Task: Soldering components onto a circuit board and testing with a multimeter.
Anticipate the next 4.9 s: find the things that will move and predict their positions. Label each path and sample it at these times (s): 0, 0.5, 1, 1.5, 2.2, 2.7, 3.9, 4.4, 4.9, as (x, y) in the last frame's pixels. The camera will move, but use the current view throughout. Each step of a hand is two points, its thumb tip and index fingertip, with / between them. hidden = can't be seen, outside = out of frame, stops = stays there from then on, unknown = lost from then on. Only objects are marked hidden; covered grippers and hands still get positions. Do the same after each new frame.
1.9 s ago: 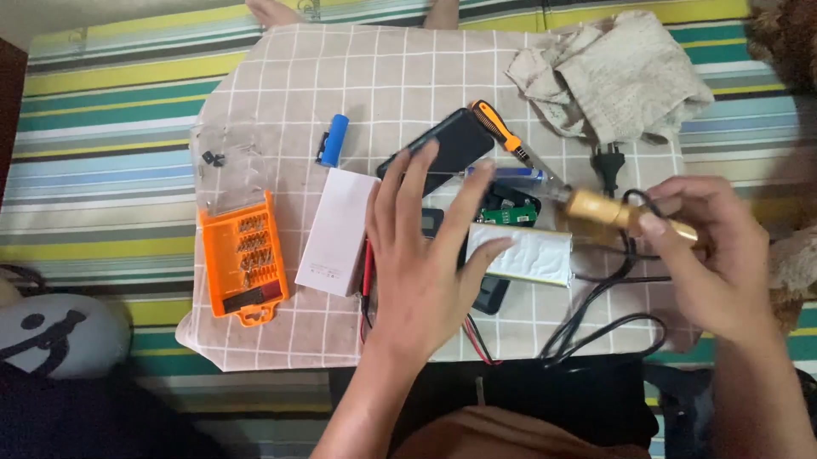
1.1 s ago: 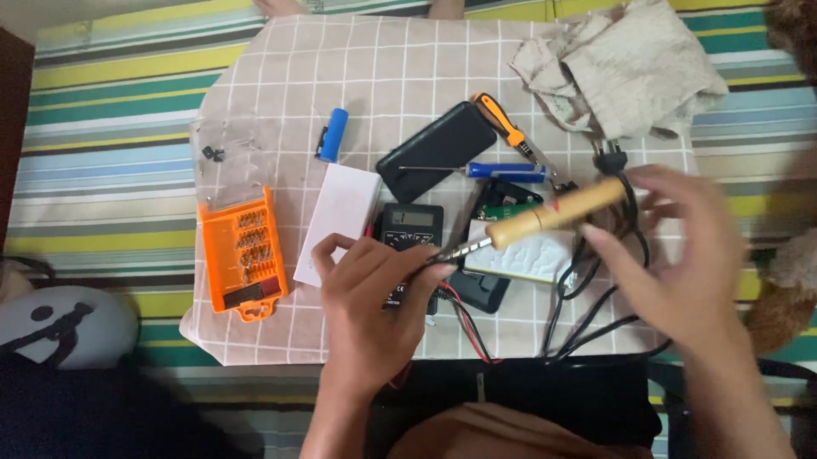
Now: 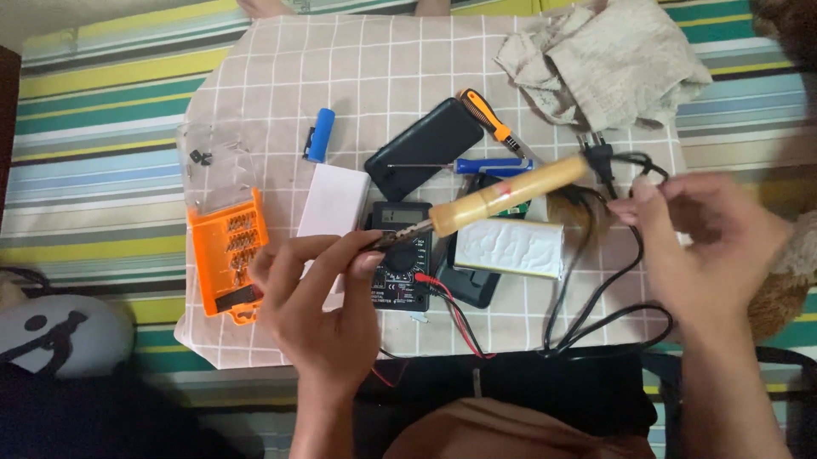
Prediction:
soldering iron with wooden handle: (485, 205) (676, 234) (635, 206) (641, 196) (644, 193) (649, 181) (615, 188) (613, 190) (628, 183)
small green circuit board: (511, 210) (511, 210) (511, 210) (511, 210) (511, 210) (511, 210) (511, 210) (489, 224) (490, 223)
left hand: (375, 243)/(371, 231) (538, 291)/(490, 202) (513, 278)/(459, 209) (512, 276)/(464, 216) (510, 275)/(468, 214) (526, 297)/(460, 235) (473, 246)/(475, 233) (456, 242)/(465, 220) (472, 237)/(468, 223)
right hand: (633, 184)/(643, 188) (606, 217)/(583, 218) (561, 208)/(546, 209) (547, 202)/(572, 231) (548, 203)/(572, 230) (564, 180)/(573, 195) (534, 191)/(536, 200) (532, 199)/(532, 203) (532, 188)/(530, 195)

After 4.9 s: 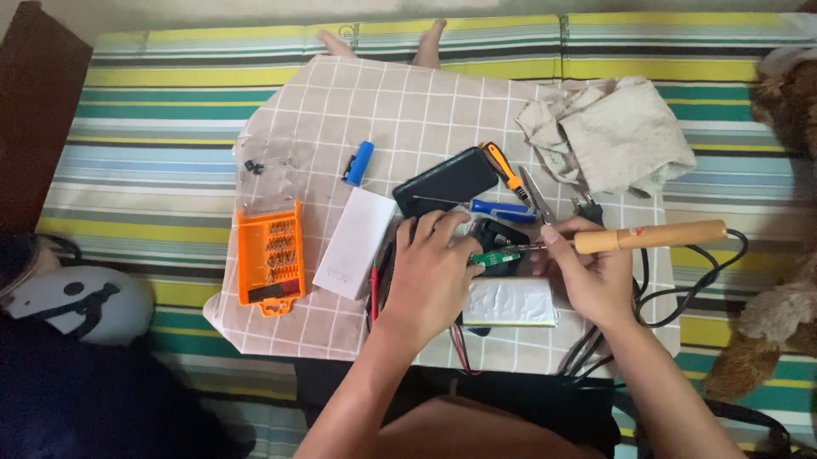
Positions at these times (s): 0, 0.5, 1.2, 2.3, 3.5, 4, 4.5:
soldering iron with wooden handle: (613, 240) (631, 245) (618, 248) (624, 243) (620, 253) (620, 259) (623, 260)
small green circuit board: (494, 256) (476, 232) (471, 244) (484, 243) (491, 252) stops
left hand: (477, 267)/(476, 254) (465, 231)/(460, 231) (459, 234)/(463, 223) (480, 252)/(479, 222) (490, 260)/(487, 230) stops
right hand: (533, 232)/(531, 238) (562, 230)/(550, 231) (553, 242)/(544, 245) (557, 240)/(550, 240) (549, 248)/(542, 245) (538, 244)/(536, 244) (542, 243)/(539, 244)

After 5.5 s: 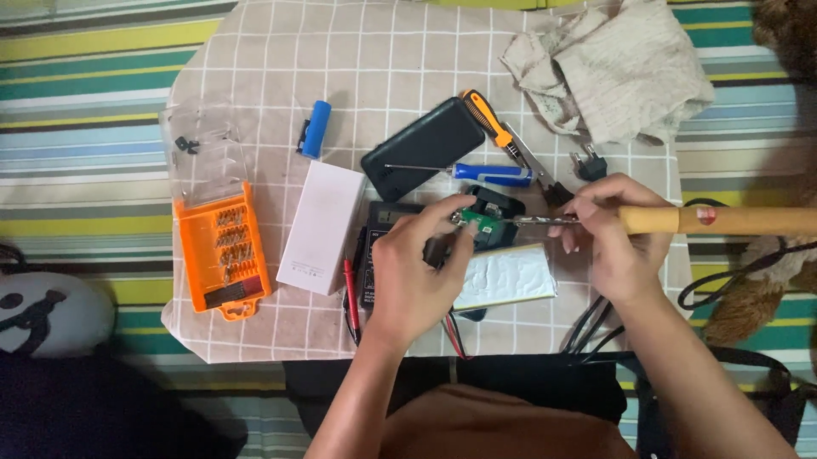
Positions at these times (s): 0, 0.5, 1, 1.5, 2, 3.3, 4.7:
soldering iron with wooden handle: (664, 221) (659, 227) (637, 252) (637, 236) (626, 238) (637, 224) (629, 227)
small green circuit board: (477, 223) (468, 213) (470, 214) (469, 212) (462, 205) (473, 215) (468, 217)
left hand: (472, 228)/(474, 203) (459, 221)/(458, 195) (457, 223)/(463, 197) (463, 226)/(465, 198) (457, 213)/(465, 189) (465, 227)/(468, 199) (471, 232)/(468, 190)
right hand: (580, 202)/(576, 211) (572, 204)/(571, 216) (551, 211)/(541, 220) (549, 210)/(542, 205) (538, 223)/(543, 211) (554, 203)/(562, 227) (546, 211)/(547, 209)

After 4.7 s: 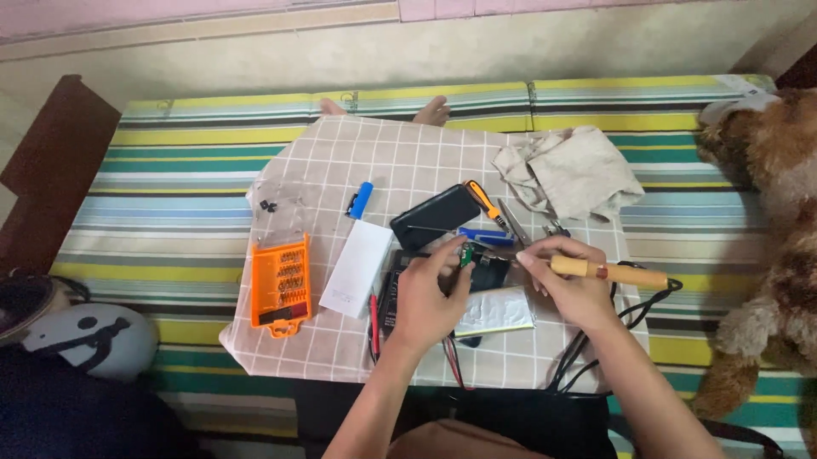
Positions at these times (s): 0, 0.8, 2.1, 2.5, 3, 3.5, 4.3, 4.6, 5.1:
left hand: (468, 268)/(466, 237) (470, 269)/(470, 238) (479, 277)/(469, 236) (483, 285)/(471, 233) (483, 287)/(476, 234) (488, 288)/(470, 235) (480, 283)/(468, 231) stops
right hand: (522, 256)/(523, 255) (520, 260)/(520, 258) (513, 262)/(509, 260) (522, 257)/(516, 264) (525, 261)/(521, 266) (541, 258)/(535, 263) (517, 269)/(513, 275) (523, 259)/(516, 263) (525, 260)/(517, 263)

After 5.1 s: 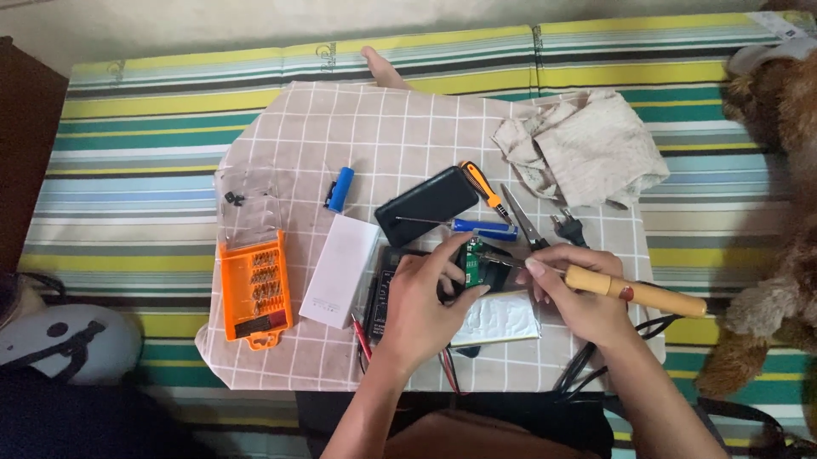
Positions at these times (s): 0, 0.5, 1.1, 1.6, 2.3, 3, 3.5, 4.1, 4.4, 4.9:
small green circuit board: (474, 264) (472, 263) (475, 264) (475, 263) (475, 262) (463, 257) (455, 261) (462, 265) stops
left hand: (479, 290)/(470, 234) (476, 291)/(470, 239) (476, 290)/(474, 239) (476, 289)/(474, 238) (478, 287)/(474, 236) (473, 284)/(456, 228) (451, 262)/(455, 233) (458, 269)/(461, 238) stops

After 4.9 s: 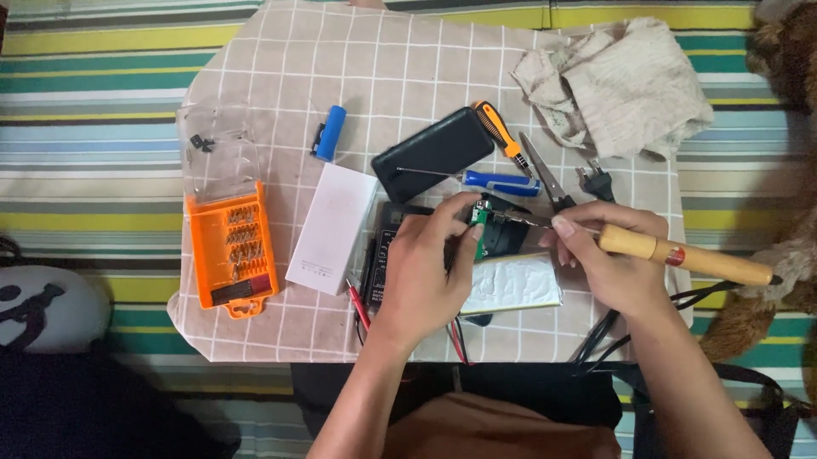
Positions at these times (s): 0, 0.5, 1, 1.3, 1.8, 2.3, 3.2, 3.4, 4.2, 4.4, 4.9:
left hand: (475, 231)/(478, 199) (474, 233)/(479, 201) (478, 234)/(483, 204) (477, 235)/(483, 202) (474, 235)/(481, 205) (476, 234)/(482, 203) (477, 234)/(484, 203) (480, 233)/(483, 201) (492, 244)/(484, 204) (492, 247)/(487, 200) (476, 233)/(485, 201)
right hand: (554, 221)/(549, 226) (553, 221)/(550, 227) (551, 225)/(546, 227) (572, 215)/(564, 228) (554, 221)/(551, 227) (552, 221)/(552, 232) (554, 225)/(552, 234) (550, 226)/(548, 233) (543, 232)/(546, 230) (546, 229)/(545, 228) (550, 226)/(551, 229)

